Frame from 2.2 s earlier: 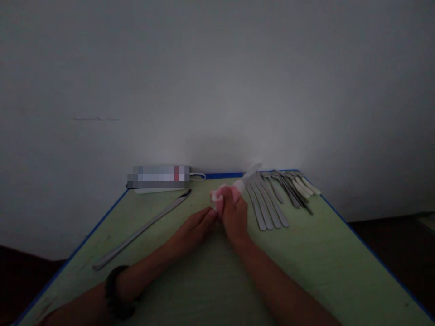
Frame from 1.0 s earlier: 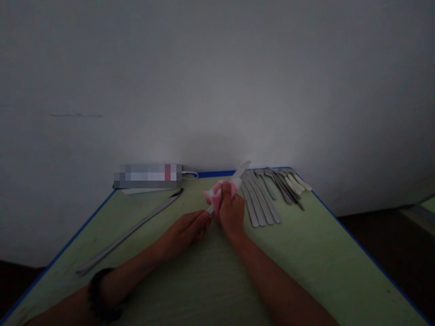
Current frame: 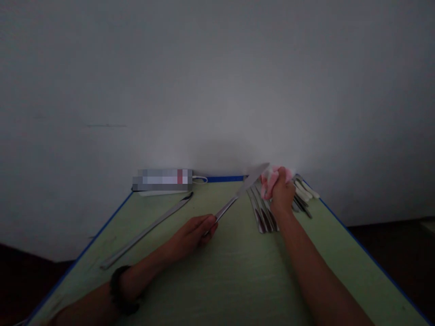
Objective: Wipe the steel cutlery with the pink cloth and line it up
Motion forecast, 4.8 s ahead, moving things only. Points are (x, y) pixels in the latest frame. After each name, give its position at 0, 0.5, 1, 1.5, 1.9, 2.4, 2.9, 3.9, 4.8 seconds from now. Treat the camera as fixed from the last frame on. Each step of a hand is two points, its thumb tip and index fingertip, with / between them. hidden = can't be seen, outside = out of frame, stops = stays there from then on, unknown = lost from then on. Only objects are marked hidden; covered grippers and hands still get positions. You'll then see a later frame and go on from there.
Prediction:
pink and white striped cloth: (275, 181) (251, 180) (221, 196) (241, 188) (223, 190) (219, 201) (245, 187) (260, 185) (275, 218)
steel table knife: (237, 197) (230, 192) (218, 186) (225, 192) (220, 192) (225, 199) (235, 206) (219, 194) (254, 209)
left hand: (216, 219)/(211, 236) (217, 216)/(223, 216) (212, 212)/(216, 213) (213, 220)/(213, 220) (210, 212)/(213, 213) (216, 224)/(217, 221) (221, 227)/(224, 231) (206, 211)/(211, 225) (245, 210)/(243, 196)
right hand: (283, 168)/(266, 182) (262, 170)/(250, 171) (230, 186)/(223, 195) (245, 177)/(238, 179) (230, 181)/(224, 181) (226, 192)/(219, 209) (252, 175)/(239, 186) (268, 175)/(256, 189) (283, 202)/(275, 216)

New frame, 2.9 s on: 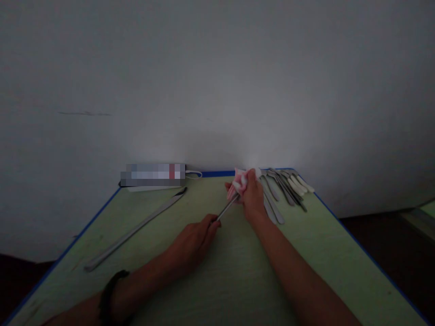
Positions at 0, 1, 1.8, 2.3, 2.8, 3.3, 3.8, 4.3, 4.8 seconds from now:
pink and white striped cloth: (242, 182) (257, 180) (273, 213) (272, 209) (219, 209) (214, 214) (207, 224) (207, 230) (208, 232)
steel table knife: (232, 201) (216, 189) (252, 204) (252, 200) (242, 202) stops
steel table knife: (141, 225) (141, 225) (141, 225) (141, 225) (140, 226) (153, 232) stops
left hand: (217, 223)/(220, 227) (201, 207)/(207, 222) (242, 206)/(240, 192) (242, 202)/(242, 189) (162, 231)/(162, 215) (194, 240)/(194, 219) (195, 234)/(198, 219) (202, 245)/(201, 222) (197, 237)/(198, 222)
right hand: (250, 170)/(235, 181) (266, 169)/(253, 184) (281, 197)/(272, 211) (289, 192)/(269, 198) (236, 190)/(229, 198) (223, 214)/(230, 195) (218, 225)/(222, 209) (217, 228)/(216, 222) (218, 224)/(219, 212)

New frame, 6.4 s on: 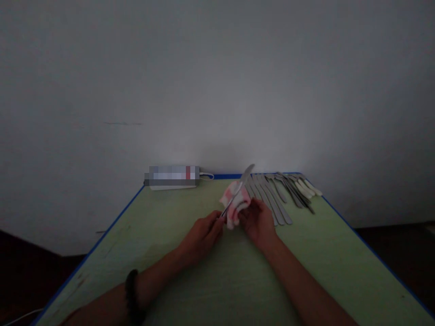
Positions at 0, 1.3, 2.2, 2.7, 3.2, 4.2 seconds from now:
pink and white striped cloth: (235, 203) hidden (235, 214) (234, 213) (245, 204) (266, 197)
steel table knife: (232, 198) (249, 207) (249, 206) (248, 203) (252, 206) (251, 216)
left hand: (224, 218)/(222, 228) (235, 234)/(235, 247) (234, 233)/(235, 245) (235, 229)/(229, 249) (235, 231)/(224, 249) (232, 234)/(234, 243)

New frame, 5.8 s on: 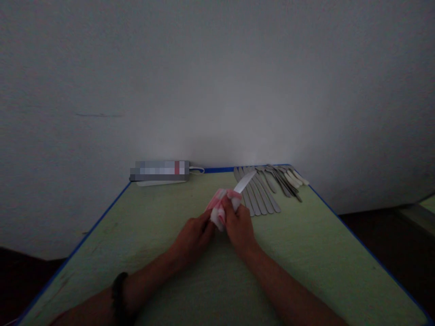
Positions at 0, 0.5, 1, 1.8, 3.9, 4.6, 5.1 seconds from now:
pink and white striped cloth: (223, 206) (221, 208) (260, 187) hidden hidden (225, 160) (223, 176)
steel table knife: (226, 205) (225, 206) (243, 208) (239, 209) (239, 208) (214, 182) (218, 188)
left hand: (217, 220)/(220, 225) (219, 221)/(219, 229) (225, 226)/(223, 238) (223, 224)/(228, 236) (226, 232)/(224, 243) (202, 200)/(205, 207) (208, 203)/(208, 209)
right hand: (223, 197)/(221, 220) (227, 198)/(222, 222) (266, 181)/(257, 199) unknown

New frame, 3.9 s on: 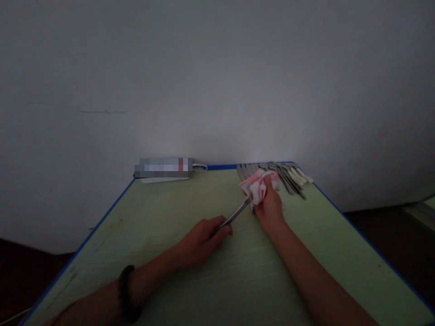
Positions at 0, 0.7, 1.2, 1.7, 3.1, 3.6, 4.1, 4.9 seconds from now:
pink and white striped cloth: hidden (230, 156) (227, 172) (245, 161) (214, 180) (255, 162) (217, 182) (236, 172)
steel table knife: (244, 205) (218, 178) (222, 185) (231, 183) (219, 180) (238, 186) (222, 181) (232, 186)
left hand: (231, 228)/(229, 239) (206, 196)/(209, 204) (212, 200)/(212, 206) (215, 203)/(213, 216) (211, 197)/(211, 212) (219, 206)/(217, 223) (212, 198)/(210, 218) (218, 207)/(218, 214)

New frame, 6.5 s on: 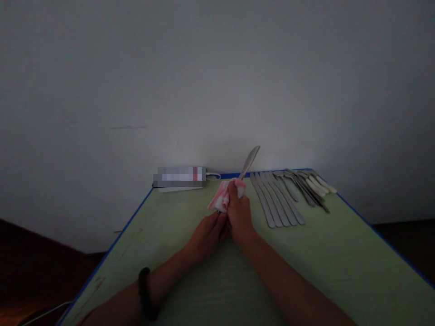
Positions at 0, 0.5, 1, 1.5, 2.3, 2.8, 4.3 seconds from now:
pink and white striped cloth: (226, 195) (223, 197) (275, 169) (239, 184) (233, 188) (233, 188) (241, 183)
steel table knife: (235, 188) (233, 188) (254, 199) (242, 189) (239, 189) (239, 189) (242, 193)
left hand: (227, 215)/(225, 232) (227, 212)/(224, 232) (230, 226)/(226, 247) (224, 209)/(223, 230) (227, 209)/(223, 233) (228, 209)/(224, 234) (229, 217)/(223, 240)
right hand: (233, 180)/(229, 200) (229, 184)/(225, 202) (288, 157)/(270, 159) (248, 170)/(240, 189) (240, 173)/(237, 194) (240, 173)/(237, 195) (252, 168)/(243, 187)

